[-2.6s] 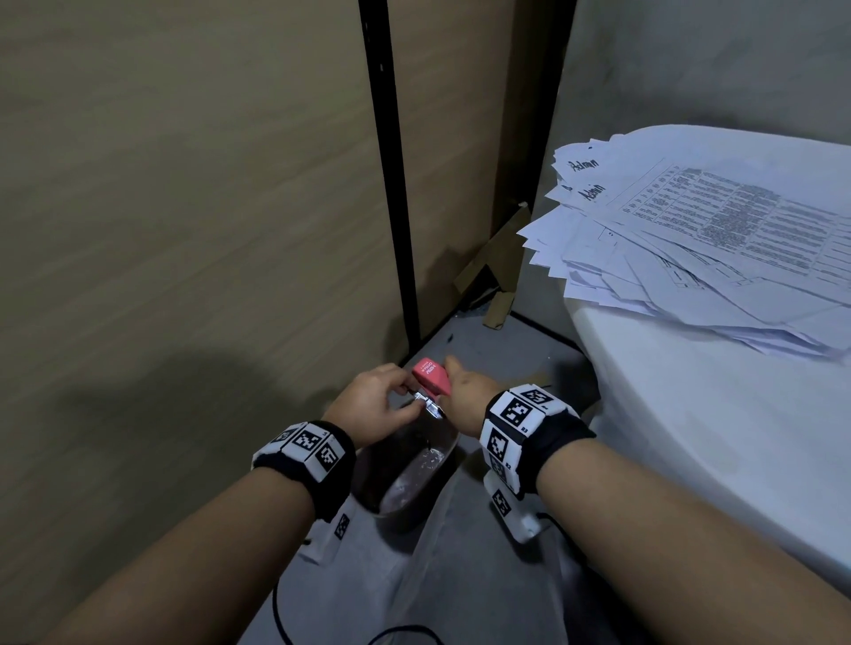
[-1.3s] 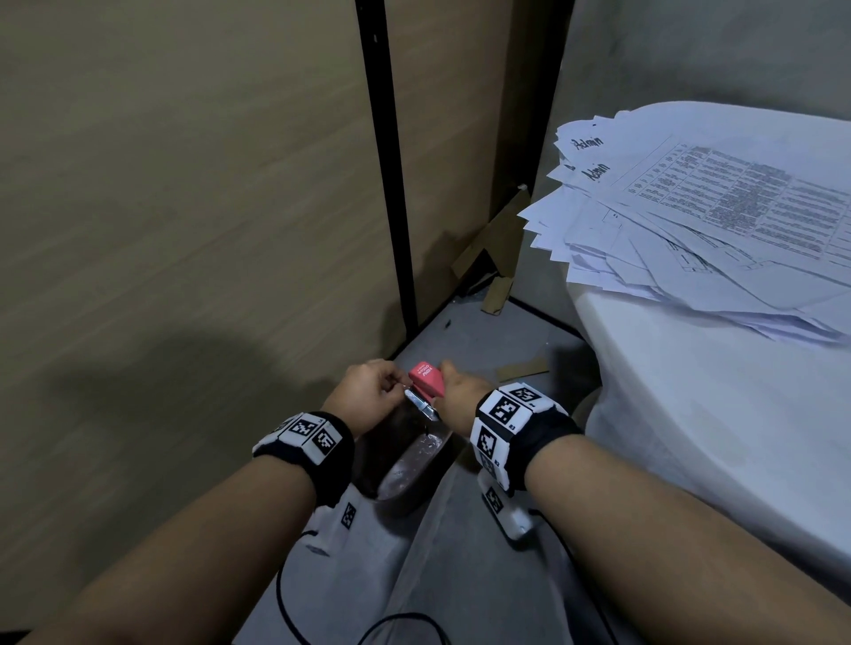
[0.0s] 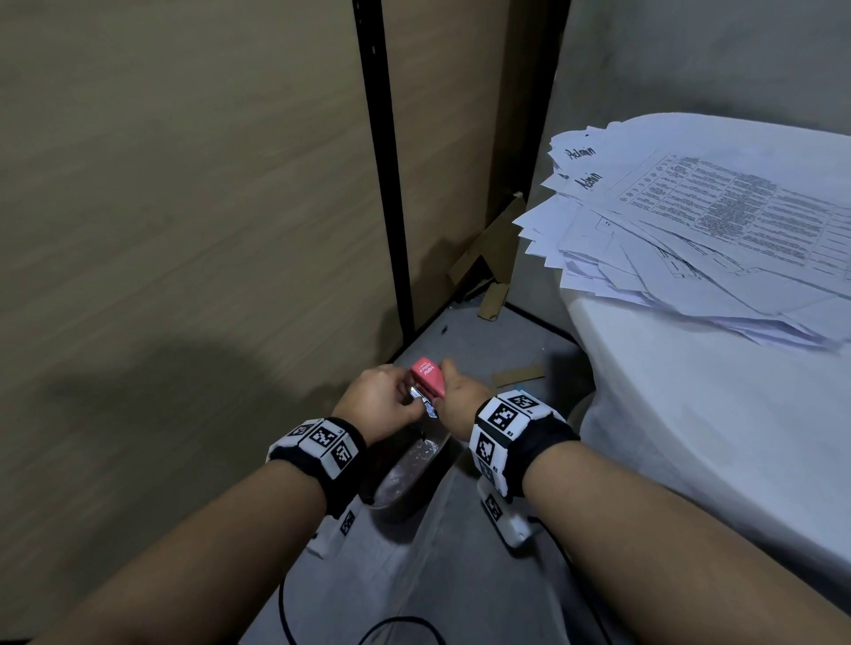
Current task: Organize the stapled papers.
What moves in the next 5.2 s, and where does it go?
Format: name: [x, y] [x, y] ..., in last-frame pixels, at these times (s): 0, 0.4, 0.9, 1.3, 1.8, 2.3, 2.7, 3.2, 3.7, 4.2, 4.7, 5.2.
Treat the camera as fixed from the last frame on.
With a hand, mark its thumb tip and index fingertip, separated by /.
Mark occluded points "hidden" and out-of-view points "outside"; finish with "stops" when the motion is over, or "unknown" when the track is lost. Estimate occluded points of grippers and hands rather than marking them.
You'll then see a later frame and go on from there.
red stapler: [428, 380] [425, 377] [431, 380] [440, 345] [488, 305] outside outside hidden hidden hidden hidden hidden
large messy stack of printed papers: [707, 233] [707, 233] [707, 233] [707, 233] [707, 233] [707, 233] [707, 233] [707, 233] [696, 250] [693, 243] [676, 245] [776, 107]
left hand: [419, 400]/[411, 397] [422, 399]/[410, 395] [378, 380]/[383, 373] [380, 361]/[376, 371] [379, 348]/[369, 351] [615, 203]/[586, 217] [630, 191]/[616, 182] [627, 196]/[595, 188] [608, 174]/[586, 190] [603, 197]/[604, 199] [591, 211]/[583, 208] [674, 98]/[686, 49]
right hand: [436, 400]/[439, 379] [439, 398]/[438, 376] [442, 400]/[442, 375] [453, 367]/[457, 341] [493, 321]/[504, 295] outside outside outside [810, 234]/outside [801, 233]/outside [774, 219]/[847, 225] outside

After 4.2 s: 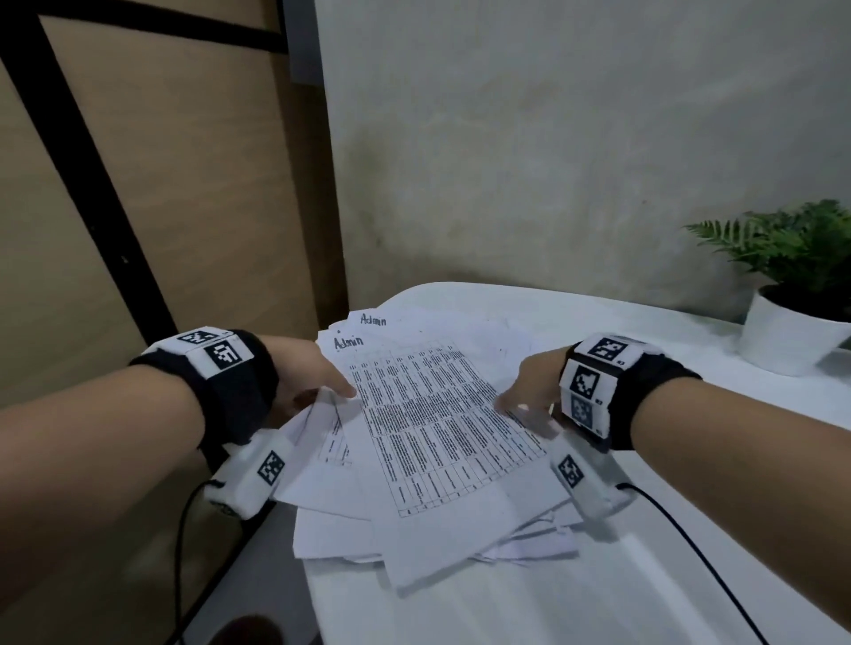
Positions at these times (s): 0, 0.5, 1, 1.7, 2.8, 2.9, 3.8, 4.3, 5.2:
large messy stack of printed papers: [425, 439] [417, 439] [441, 331] outside outside outside hidden outside outside
left hand: [346, 398]/[347, 401] [339, 413]/[337, 407] [356, 329]/[363, 284] [610, 179]/[566, 166] [721, 182]/[671, 229] [724, 215]/[658, 217] [687, 295]/[653, 280] [653, 424]/[579, 379] [565, 505]/[541, 523]
right hand: [509, 411]/[549, 416] [485, 401]/[529, 407] [516, 338]/[532, 294] outside outside outside outside outside [817, 560]/[828, 485]

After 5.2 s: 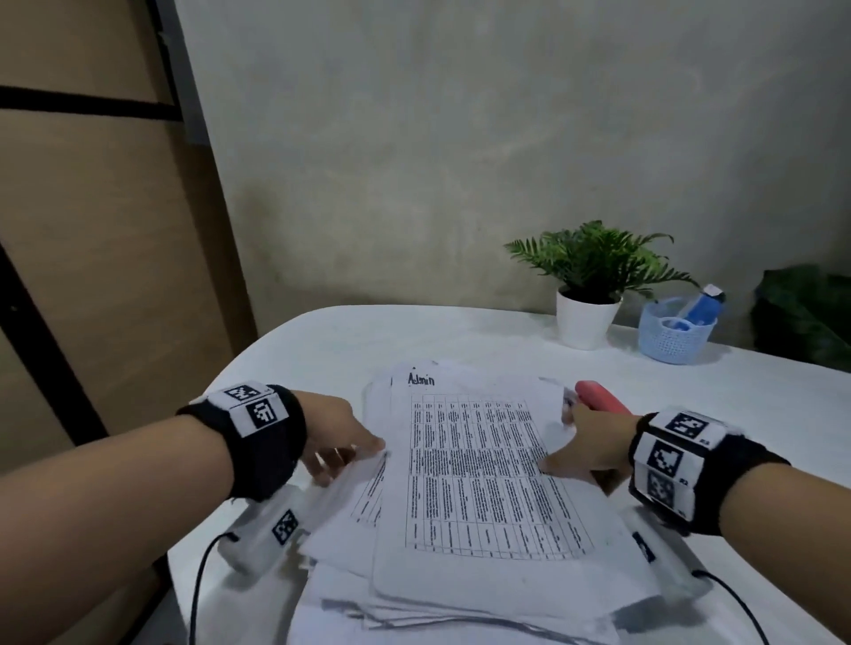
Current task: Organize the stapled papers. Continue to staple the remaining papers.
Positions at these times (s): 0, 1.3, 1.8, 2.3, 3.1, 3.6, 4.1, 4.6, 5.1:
large messy stack of printed papers: [472, 492] [485, 522] stops
paper set labeled Admin: [479, 472] [475, 454] [473, 459] [467, 446] [470, 337] [492, 297] [486, 322] [486, 325] [465, 330]
left hand: [378, 451]/[358, 466] [376, 417]/[374, 411] [382, 422]/[372, 426] [373, 365]/[371, 358] [395, 317]/[407, 272] [410, 252]/[393, 230] [390, 262]/[389, 258] [394, 264]/[400, 272] [392, 259]/[396, 258]
right hand: [536, 456]/[560, 411] [535, 453]/[531, 441] [536, 464]/[533, 451] [536, 452]/[532, 438] [549, 314]/[565, 307] [592, 242]/[601, 233] [586, 266]/[582, 269] [608, 229]/[582, 231] [575, 390]/[608, 359]

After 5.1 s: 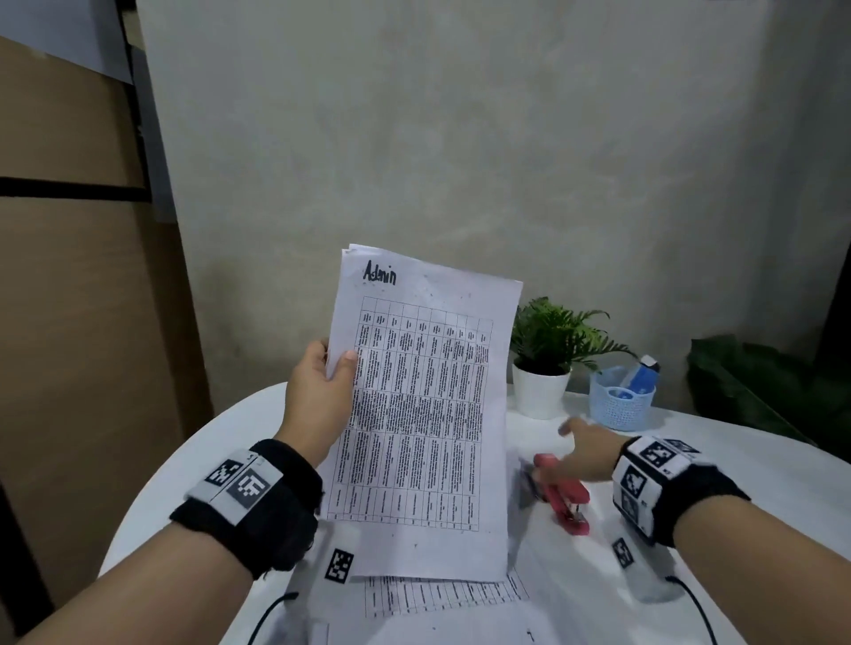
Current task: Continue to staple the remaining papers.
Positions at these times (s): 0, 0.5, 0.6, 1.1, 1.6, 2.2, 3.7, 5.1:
red stapler: [561, 492] [558, 473] [564, 437] [527, 279] [448, 203] [416, 217] [523, 546] [554, 455]
paper set labeled Admin: [420, 415] [426, 418] [427, 420] [430, 428] [406, 436] [393, 440] [227, 449] [227, 449]
unlabeled printed paper set: hidden hidden hidden hidden hidden hidden [459, 544] [429, 468]
left hand: [350, 347]/[355, 345] [357, 351]/[361, 352] [357, 351]/[361, 353] [366, 357]/[372, 351] [367, 359]/[381, 358] [347, 408]/[362, 394] [364, 500]/[345, 515] [351, 408]/[366, 391]
right hand: [530, 468]/[559, 433] [538, 457]/[547, 478] [562, 429]/[549, 432] [489, 305]/[485, 285] [421, 168]/[438, 184] [398, 176]/[405, 207] [481, 547]/[503, 550] [525, 423]/[518, 440]

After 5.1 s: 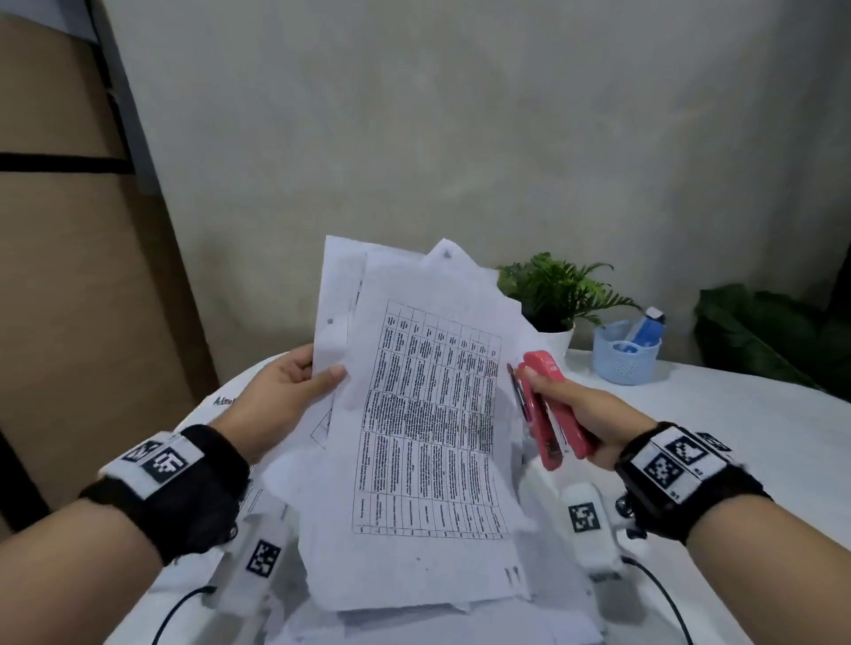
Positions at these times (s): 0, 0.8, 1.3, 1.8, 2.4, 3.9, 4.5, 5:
red stapler: [551, 406] [526, 401] [534, 358] [521, 362] [517, 368] [505, 385] [451, 81] [400, 158]
unlabeled printed paper set: [425, 426] [425, 407] [421, 371] [427, 336] [430, 333] [427, 353] [428, 369] [425, 398]
left hand: [345, 370]/[360, 353] [330, 367]/[333, 351] [325, 297]/[353, 297] [343, 283]/[318, 239] [346, 281]/[345, 285] [357, 328]/[362, 328] [364, 324]/[371, 319] [372, 335]/[376, 338]
right hand: [523, 378]/[517, 396] [496, 377]/[497, 378] [505, 335]/[499, 337] [483, 344]/[482, 318] [484, 347]/[484, 330] [471, 361]/[475, 343] [404, 58]/[445, 62] [368, 101]/[378, 146]

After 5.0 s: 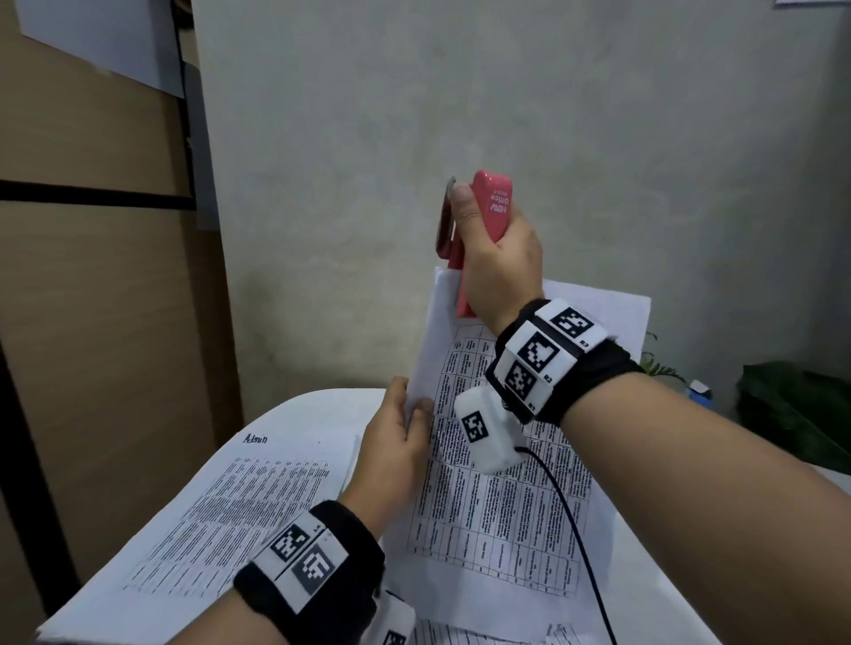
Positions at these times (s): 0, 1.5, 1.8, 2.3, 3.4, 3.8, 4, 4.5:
red stapler: [479, 233] [567, 559] [581, 570] [599, 577] [610, 569] [583, 564] [601, 522] [612, 423]
unlabeled printed paper set: [499, 479] [256, 489] stops
paper set labeled IT: hidden [508, 570] [508, 570] [508, 570] [501, 570] [478, 566] [470, 493] [480, 406]
left hand: [427, 396]/[432, 400] [366, 486]/[360, 495] [398, 550]/[377, 551] [388, 567]/[373, 555] [397, 578]/[386, 541] [407, 526]/[395, 483] [404, 470]/[414, 432] [407, 370]/[412, 353]
right hand: [456, 182]/[458, 220] [530, 557]/[544, 566] [537, 561]/[565, 586] [559, 569]/[586, 590] [566, 564]/[598, 592] [535, 551]/[573, 583] [552, 495]/[569, 523] [571, 401]/[566, 404]

